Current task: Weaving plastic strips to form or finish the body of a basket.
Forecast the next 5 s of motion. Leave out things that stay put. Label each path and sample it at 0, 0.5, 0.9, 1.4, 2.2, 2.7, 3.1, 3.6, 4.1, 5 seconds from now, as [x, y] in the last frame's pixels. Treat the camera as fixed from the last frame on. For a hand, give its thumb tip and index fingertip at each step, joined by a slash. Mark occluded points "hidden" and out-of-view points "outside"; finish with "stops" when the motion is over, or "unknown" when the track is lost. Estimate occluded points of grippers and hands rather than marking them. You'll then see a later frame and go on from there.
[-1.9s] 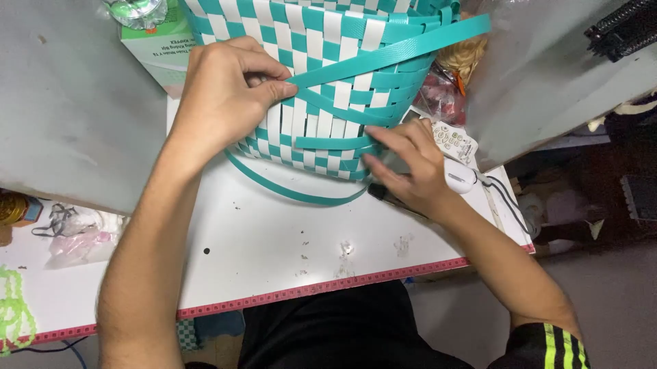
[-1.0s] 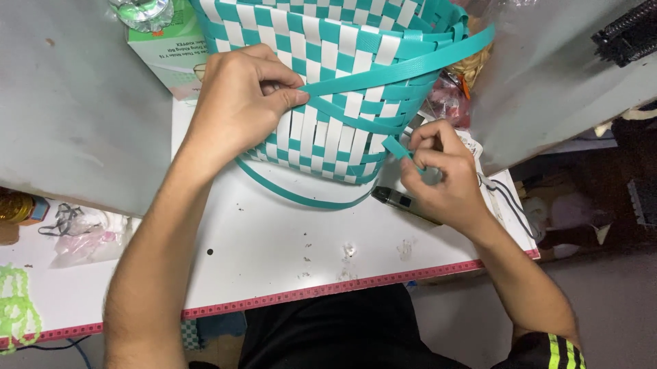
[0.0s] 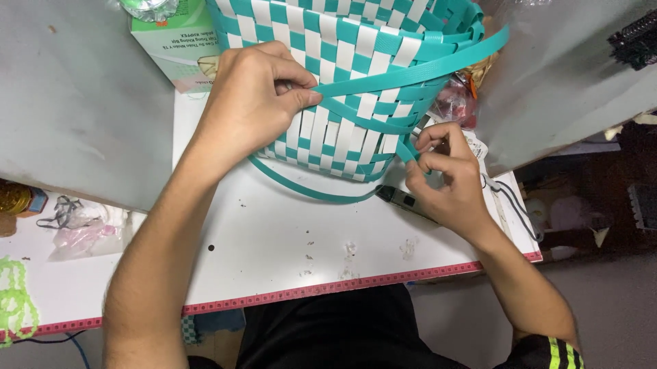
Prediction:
teal and white woven basket: [343, 82] [343, 81] [346, 73] [348, 70] [351, 70] [353, 72] [353, 73] [345, 77] [341, 75] [339, 71]
long teal plastic strip: [386, 81] [389, 82] [398, 90] [406, 96] [407, 97] [408, 100] [409, 104] [414, 147] [423, 139] [433, 136]
left hand: [320, 95]/[316, 87] [322, 98]/[318, 90] [331, 100]/[328, 95] [337, 105]/[335, 103] [336, 102]/[338, 105] [336, 103]/[338, 107] [336, 106]/[334, 108] [404, 159]/[409, 135] [407, 110]/[378, 131] [384, 101]/[364, 136]
right hand: [409, 161]/[425, 182] [391, 153]/[405, 177] [408, 135]/[411, 141] [412, 126]/[415, 120] [407, 136]/[406, 135] [407, 139]/[406, 142] [406, 139]/[401, 140] [400, 143]/[397, 132] [400, 129]/[395, 138] [413, 135]/[410, 140]

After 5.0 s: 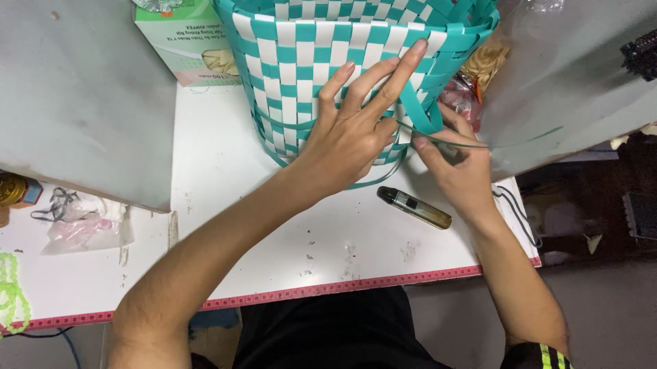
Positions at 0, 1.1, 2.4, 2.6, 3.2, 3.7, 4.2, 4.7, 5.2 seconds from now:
long teal plastic strip: [441, 140] [438, 110] [413, 69] stops
left hand: [393, 104]/[372, 138] [374, 115]/[355, 122] [343, 99]/[349, 114] [345, 99]/[348, 113] [356, 108]/[359, 105] stops
right hand: [420, 139]/[416, 144] [405, 150]/[400, 146] [331, 161]/[319, 147] [330, 165]/[315, 152] [406, 156]/[396, 143] [375, 152]/[376, 151] [395, 138]/[389, 133] [378, 147]/[378, 132] [413, 140]/[409, 129]

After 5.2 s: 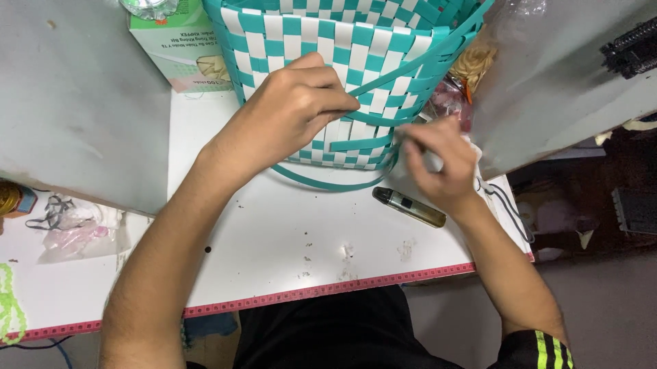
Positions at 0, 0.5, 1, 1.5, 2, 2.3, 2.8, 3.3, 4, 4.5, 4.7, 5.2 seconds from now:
long teal plastic strip: [402, 70] [406, 70] [403, 70] [403, 75] [408, 79] [407, 76] [412, 79] [412, 75] [412, 73] [410, 69] [413, 72] [416, 76]
left hand: [347, 111]/[354, 107] [348, 112]/[355, 109] [346, 113]/[354, 108] [339, 107]/[346, 118] [329, 92]/[346, 105] [338, 95]/[350, 105] [339, 93]/[350, 106] [341, 91]/[351, 104] [336, 90]/[348, 109] [341, 93]/[348, 110] [344, 94]/[353, 110] [343, 93]/[349, 114]
right hand: [406, 141]/[402, 130] [376, 151]/[380, 153] [380, 149]/[378, 139] [381, 136]/[378, 135] [357, 144]/[369, 127] [368, 137]/[371, 137] [381, 135]/[380, 142] [390, 137]/[388, 145] [378, 141]/[381, 137] [349, 141]/[364, 128] [362, 138]/[371, 134] [372, 142]/[379, 138]

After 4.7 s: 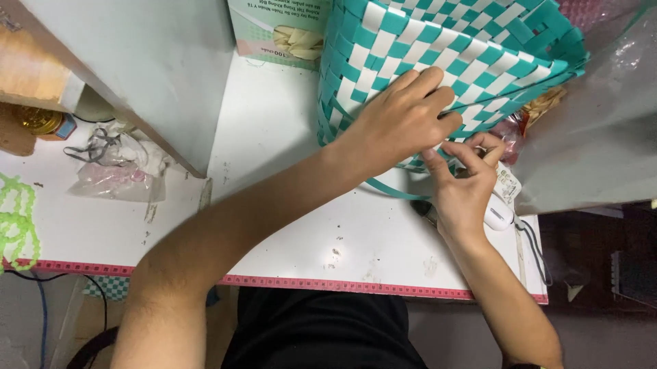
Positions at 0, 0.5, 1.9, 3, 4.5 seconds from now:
left hand: [430, 100]/[437, 118] [431, 99]/[432, 121] [410, 96]/[431, 116] [410, 99]/[431, 116] [425, 118]/[430, 115]
right hand: [427, 147]/[437, 146] [434, 154]/[441, 151] [531, 136]/[525, 136] [466, 153]/[467, 160] [459, 161]/[472, 176]

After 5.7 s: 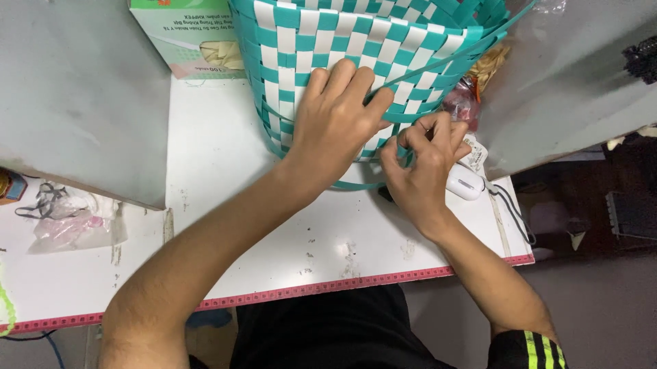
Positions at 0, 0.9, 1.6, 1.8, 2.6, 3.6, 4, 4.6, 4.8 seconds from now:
long teal plastic strip: [425, 70] [424, 72] [422, 78] [422, 80] [422, 76] [421, 72] [416, 66] [413, 63] [410, 63]
left hand: [387, 119]/[375, 99] [344, 88]/[364, 107] [355, 102]/[368, 113] [355, 102]/[367, 113] [369, 113]/[366, 110] [367, 126]/[359, 117] [348, 113]/[349, 121] [341, 110]/[341, 120] [327, 108]/[340, 114]
right hand: [399, 139]/[402, 155] [396, 126]/[392, 135] [392, 126]/[393, 128] [392, 123]/[387, 134] [395, 129]/[399, 135] [395, 132]/[398, 132] [446, 112]/[440, 130] [391, 145]/[409, 142] [388, 141]/[421, 137]

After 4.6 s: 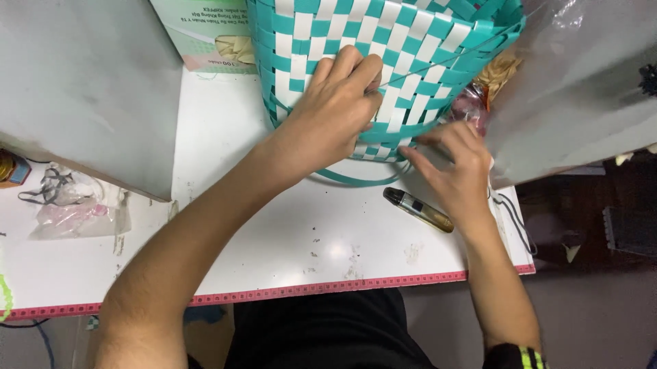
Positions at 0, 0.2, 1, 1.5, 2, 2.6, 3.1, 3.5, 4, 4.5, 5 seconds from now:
teal and white woven basket: [374, 66] [369, 66] [355, 57] [358, 61] [354, 61] [352, 61] [348, 62] [340, 60] [339, 62] [347, 64] [356, 65]
long teal plastic strip: [429, 66] [425, 66] [413, 45] [410, 49] [405, 50] [401, 46] [391, 40] [386, 41] [385, 41] [375, 51] [315, 196]
left hand: [354, 110]/[354, 119] [340, 107]/[353, 113] [349, 105]/[345, 101] [345, 113]/[341, 107] [334, 112]/[339, 110] [320, 104]/[330, 112] [310, 94]/[322, 108] [324, 115]/[326, 99] [308, 106]/[314, 110] [304, 118]/[330, 114] [242, 146]/[272, 137]
right hand: [401, 147]/[420, 144] [397, 143]/[431, 140] [428, 126]/[428, 120] [413, 138]/[425, 122] [401, 130]/[421, 129] [404, 133]/[415, 125] [372, 166]/[398, 132] [373, 153]/[392, 129] [374, 156]/[386, 131] [375, 154]/[386, 133] [375, 157]/[381, 136]

